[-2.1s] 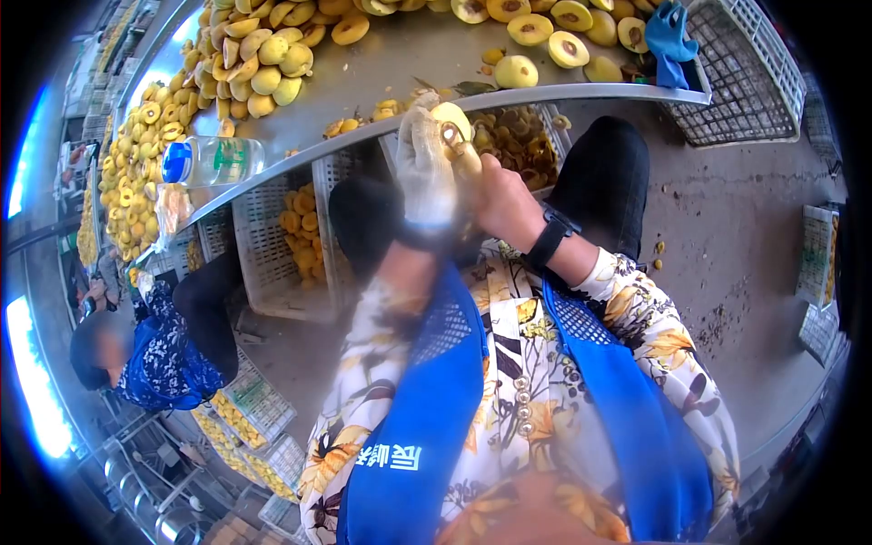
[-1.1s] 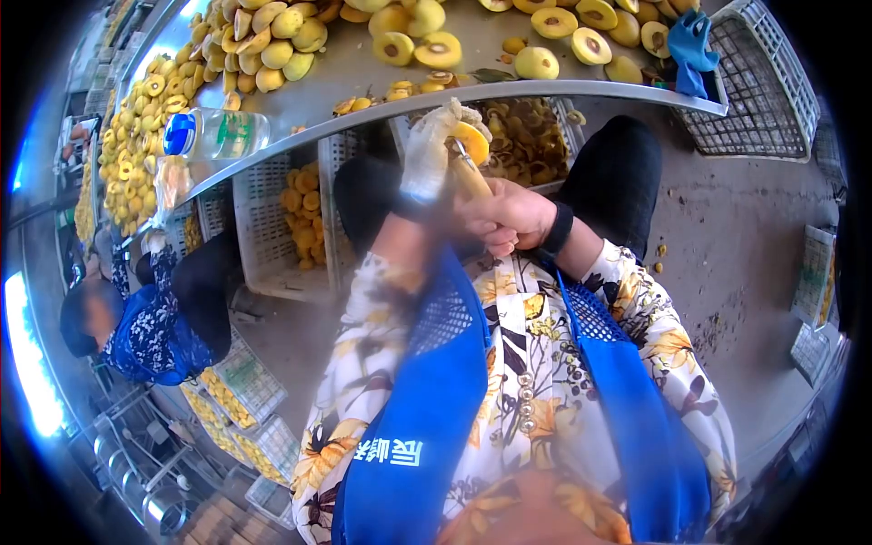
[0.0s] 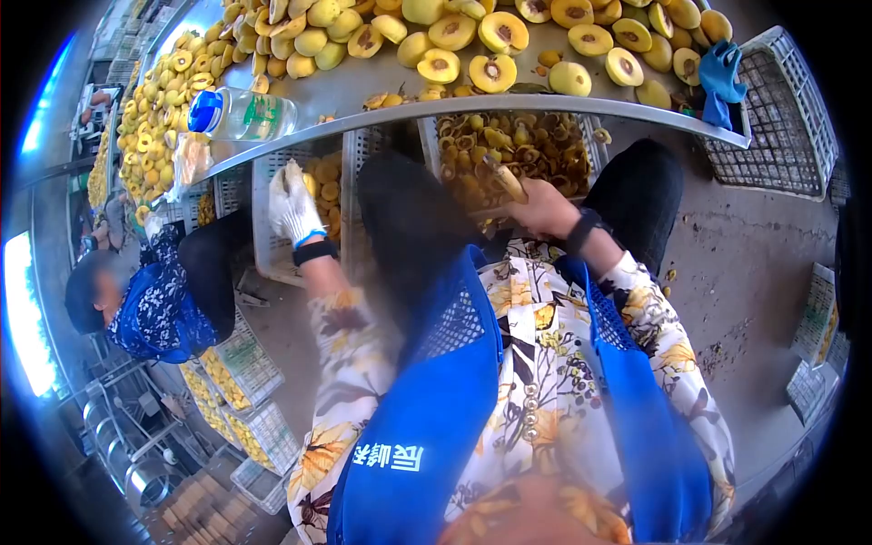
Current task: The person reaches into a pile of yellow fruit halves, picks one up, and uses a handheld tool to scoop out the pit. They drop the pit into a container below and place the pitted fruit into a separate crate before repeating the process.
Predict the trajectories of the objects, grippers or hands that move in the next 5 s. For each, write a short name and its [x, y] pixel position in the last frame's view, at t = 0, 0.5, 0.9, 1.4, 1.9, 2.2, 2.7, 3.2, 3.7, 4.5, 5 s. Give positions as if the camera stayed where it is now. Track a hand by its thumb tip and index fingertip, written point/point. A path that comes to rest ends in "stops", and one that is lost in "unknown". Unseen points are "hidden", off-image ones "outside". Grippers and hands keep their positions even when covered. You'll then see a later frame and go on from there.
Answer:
wooden-handled pitting tool: [505, 180] [526, 154] [494, 106] [492, 152] [480, 166] [479, 182] [498, 183] [515, 163] [484, 133] [486, 142] [473, 158]
yellow peach half: [439, 65] [443, 63] [467, 142] [464, 128] [464, 132] [471, 143] hidden hidden hidden hidden hidden
yellow peach half: [414, 49] [414, 49] [414, 49] [414, 49] [414, 49] [414, 49] [414, 49] [419, 49] [464, 111] [467, 118] [464, 126]
left hand: [289, 162]/[295, 164] [446, 59]/[432, 42] [458, 108]/[472, 104] [436, 94]/[461, 104] [442, 105]/[457, 107] [454, 104]/[472, 116] [337, 99]/[318, 93] [426, 41]/[419, 36] [413, 90]/[454, 87] [424, 100]/[456, 92] [427, 97]/[450, 96]
right hand: [505, 204]/[509, 205] [511, 170]/[516, 159] [481, 135]/[481, 110] [487, 178]/[507, 169] [472, 192]/[482, 192] [470, 211]/[471, 220] [492, 202]/[498, 191] [504, 186]/[520, 175] [482, 160]/[499, 154] [486, 172]/[498, 160] [471, 183]/[484, 182]

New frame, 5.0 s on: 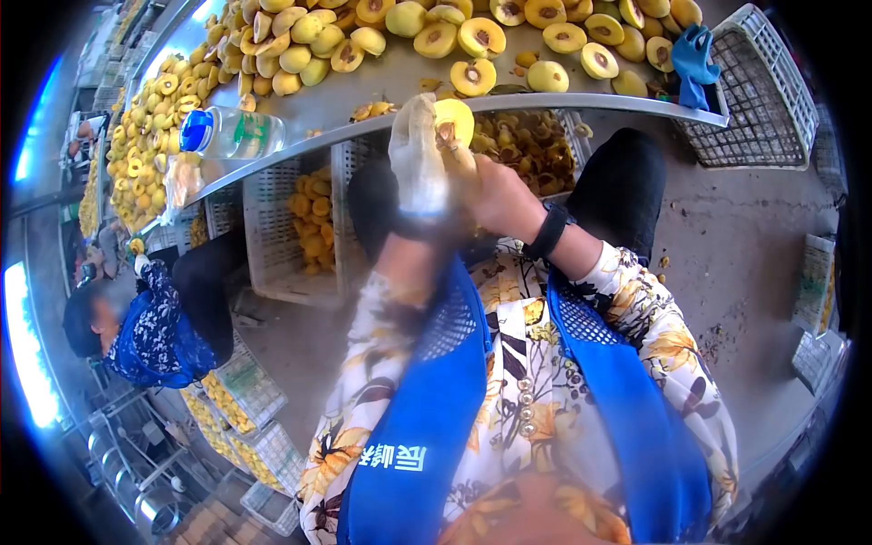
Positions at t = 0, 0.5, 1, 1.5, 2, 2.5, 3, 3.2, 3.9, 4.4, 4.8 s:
wooden-handled pitting tool: [461, 158] [461, 176] [506, 169] [558, 114] [497, 139] [492, 153] [479, 170] [481, 171] [508, 169] [524, 159] [526, 62]
yellow peach half: [451, 125] [460, 143] hidden hidden hidden hidden hidden hidden hidden hidden hidden
yellow peach half: [473, 76] [473, 76] [473, 76] [492, 74] [462, 125] [484, 124] [473, 136] [478, 136] hidden hidden hidden
yellow peach half: [436, 40] [436, 40] [436, 40] [436, 40] [436, 40] [436, 40] [436, 40] [436, 40] [436, 40] [443, 37] [480, 74]
left hand: [413, 102]/[435, 100] [424, 105]/[449, 113] [358, 110]/[335, 102] [503, 74]/[478, 48] [419, 103]/[446, 97] [461, 102]/[476, 98] [445, 104]/[461, 111] [454, 101]/[473, 109] [282, 136]/[272, 139] [461, 49]/[452, 32] [463, 84]/[470, 50]
right hand: [461, 182]/[472, 181] [460, 218]/[457, 216] [495, 189]/[501, 189] [538, 130]/[544, 115] [487, 160]/[502, 142] [492, 181]/[504, 170] [472, 192]/[480, 191] [477, 207]/[477, 205] [496, 193]/[502, 195] [517, 175]/[518, 176] [501, 68]/[493, 64]

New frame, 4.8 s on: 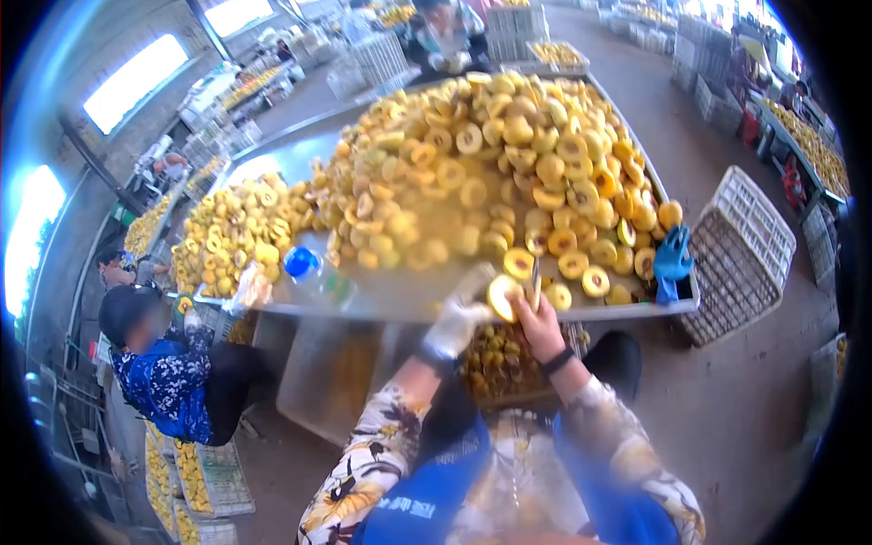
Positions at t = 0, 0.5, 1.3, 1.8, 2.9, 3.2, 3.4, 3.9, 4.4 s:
wooden-handled pitting tool: [534, 290] [501, 321] [486, 344] [499, 359] [518, 304] [506, 330] [508, 332] [497, 342] [496, 345]
yellow peach half: [505, 297] [478, 302] [483, 319] [419, 319] hidden hidden hidden hidden hidden
large yellow peach half: [519, 263] [519, 263] [519, 263] [519, 263] [490, 311] [496, 317] [501, 318] [490, 329] [486, 329]
left hand: [493, 304]/[501, 281] [468, 288]/[477, 286] [470, 298]/[476, 300] [404, 300]/[431, 311] [475, 290]/[498, 296] [475, 303]/[485, 297] [484, 308]/[489, 299] [483, 311]/[490, 309] [482, 311]/[488, 309]
right hand: [518, 294]/[514, 290] [496, 333]/[507, 328] [481, 362]/[483, 366] [493, 384]/[488, 384] [508, 320]/[522, 300] [506, 358]/[516, 334] [507, 359]/[517, 342] [496, 367]/[502, 361] [491, 364]/[494, 365]

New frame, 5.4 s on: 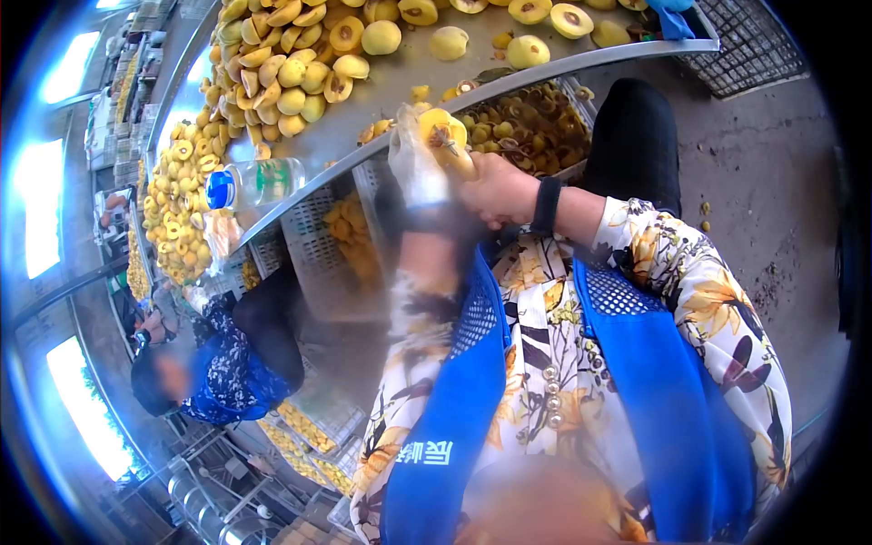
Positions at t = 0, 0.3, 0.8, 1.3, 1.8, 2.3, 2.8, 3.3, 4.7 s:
wooden-handled pitting tool: [458, 158] [459, 163] [460, 166] [459, 162] [460, 175] [457, 175] [454, 181] [447, 196] [454, 193]
large yellow peach half: [441, 132] [449, 135] [451, 136] [442, 137] [450, 138] [438, 145] [431, 157] [447, 166] [441, 160]
left hand: [409, 109]/[421, 109] [421, 105]/[435, 109] [419, 110]/[431, 111] [405, 111]/[421, 115] [420, 120]/[432, 121] [396, 126]/[416, 128] [396, 137]/[417, 137] [411, 143]/[435, 143] [404, 149]/[424, 145]
right hand: [463, 192]/[459, 189] [463, 196]/[458, 192] [463, 200]/[461, 201] [465, 189]/[474, 182] [459, 204]/[462, 205] [462, 198]/[469, 180] [460, 210]/[465, 206] [450, 229]/[455, 230] [459, 212]/[467, 203]

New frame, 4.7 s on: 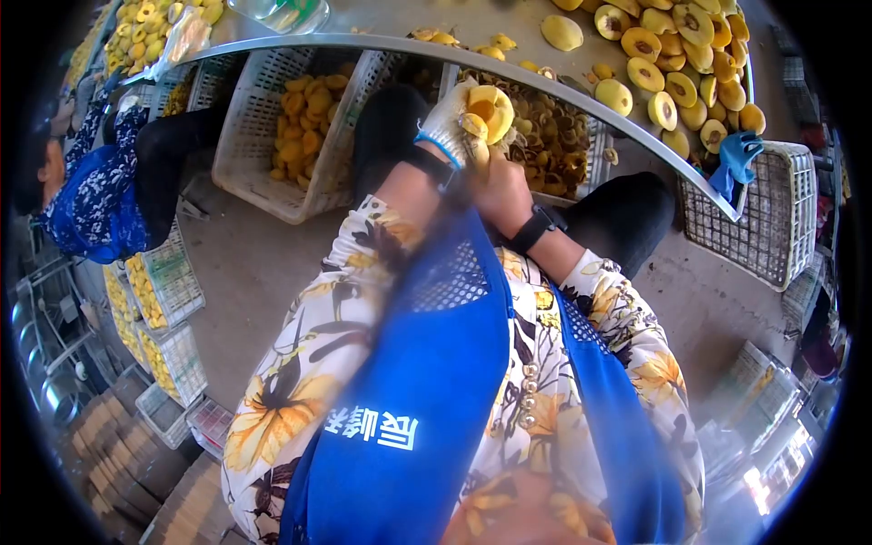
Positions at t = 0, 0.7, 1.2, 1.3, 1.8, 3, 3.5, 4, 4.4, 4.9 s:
wooden-handled pitting tool: [477, 150] [525, 101] [467, 122] [469, 114] [565, 166] [521, 134] [518, 137] [512, 151] [516, 151] [544, 157]
large yellow peach half: [488, 113] [495, 112] [469, 98] [392, 105] hidden hidden hidden hidden hidden hidden
yellow peach half: [561, 33] [561, 33] [561, 33] [561, 33] [577, 35] [499, 113] [511, 107] [510, 121] [345, 87] hidden
left hand: [465, 77]/[486, 90] [483, 87]/[490, 82] [445, 94]/[459, 94] [372, 86]/[383, 87] [590, 45]/[588, 27] [490, 61]/[517, 89] [519, 73]/[526, 84] [521, 78]/[526, 95] [353, 43]/[353, 51] outside
right hand: [469, 170]/[480, 167] [512, 114]/[527, 111] [474, 129]/[488, 129] [475, 135]/[489, 136] [554, 177]/[568, 172] [516, 160]/[534, 159] [503, 160]/[501, 157] [493, 179]/[489, 179] [508, 177]/[510, 174] [532, 167]/[538, 154]

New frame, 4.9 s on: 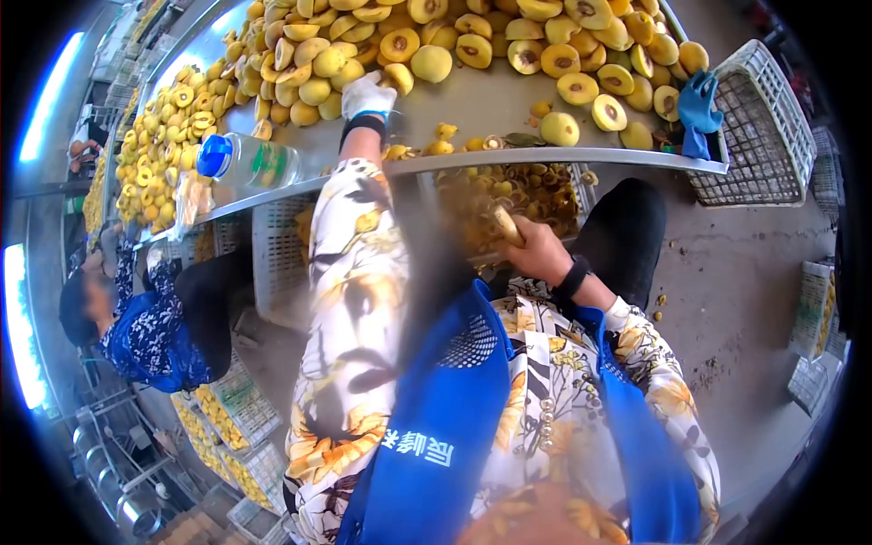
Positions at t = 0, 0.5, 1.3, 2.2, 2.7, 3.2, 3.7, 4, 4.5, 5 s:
wooden-handled pitting tool: [507, 226] [494, 164] [480, 224] [470, 238] [502, 222] [549, 173] [495, 180] [487, 196] [482, 218] [477, 229]
yellow peach half: [372, 86] [463, 194] [467, 204] [467, 203] hidden hidden hidden hidden hidden hidden
yellow peach half: hidden hidden hidden hidden hidden [455, 99] [469, 192] [467, 186] [476, 197] [471, 198]
left hand: [396, 87]/[380, 76] [440, 180]/[460, 173] [452, 183]/[467, 182] [450, 177]/[459, 183] [333, 151]/[303, 146] [455, 112]/[462, 79] [438, 169]/[468, 161] [432, 163]/[459, 159] [463, 165]/[474, 168] [445, 165]/[464, 173]
right hand: [498, 241]/[503, 224] [478, 188]/[469, 178] [488, 254]/[498, 238] [468, 265]/[465, 265] [495, 241]/[503, 237] [535, 180]/[525, 179] [477, 193]/[486, 181] [489, 222]/[504, 212] [487, 241]/[498, 233] [476, 252]/[481, 250]

